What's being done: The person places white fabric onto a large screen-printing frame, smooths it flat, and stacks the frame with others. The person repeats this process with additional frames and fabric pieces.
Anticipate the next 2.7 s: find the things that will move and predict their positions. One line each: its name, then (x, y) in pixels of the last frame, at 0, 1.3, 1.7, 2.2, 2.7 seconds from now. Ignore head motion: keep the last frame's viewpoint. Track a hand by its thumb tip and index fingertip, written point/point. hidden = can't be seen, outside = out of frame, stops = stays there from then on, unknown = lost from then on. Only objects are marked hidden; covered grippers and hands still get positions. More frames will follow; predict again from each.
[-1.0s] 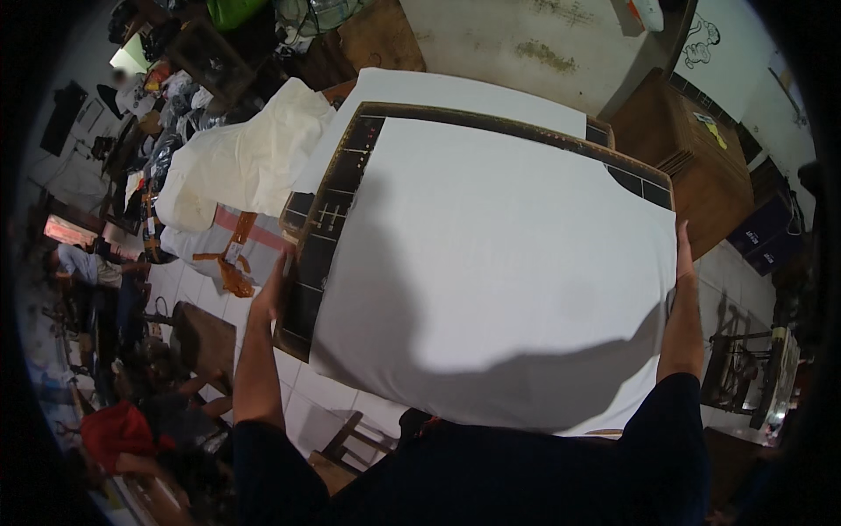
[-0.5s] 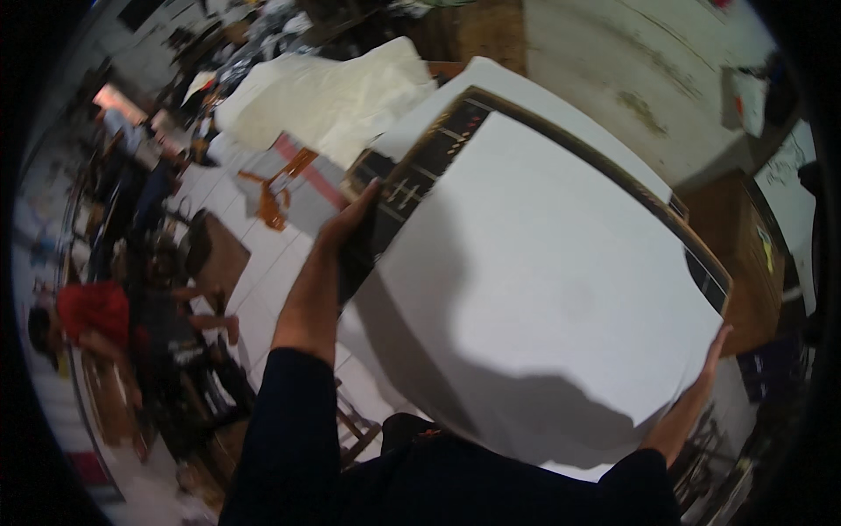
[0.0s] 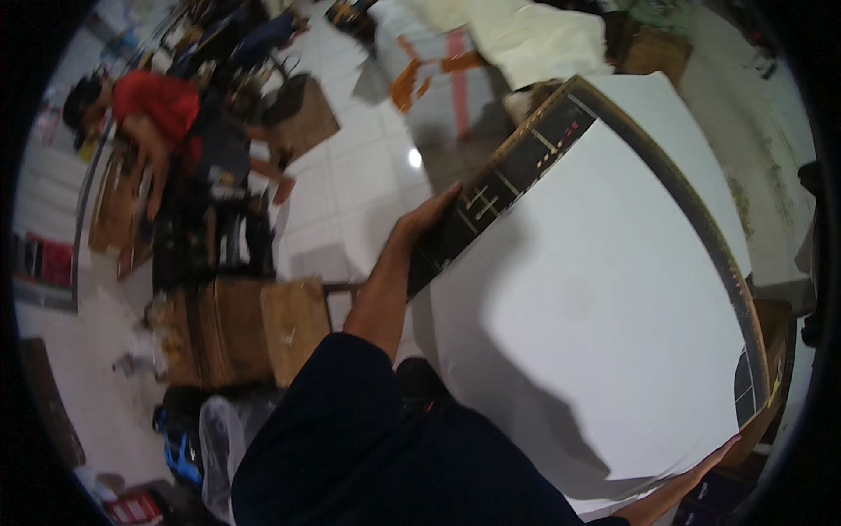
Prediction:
large dark printing board with white fabric: (587, 300) (524, 405) (542, 394) (516, 414) (517, 410)
left hand: (459, 181)/(460, 201) (290, 363)/(312, 341) (337, 331)/(360, 323) (337, 319)/(363, 334) (319, 310)/(329, 311)

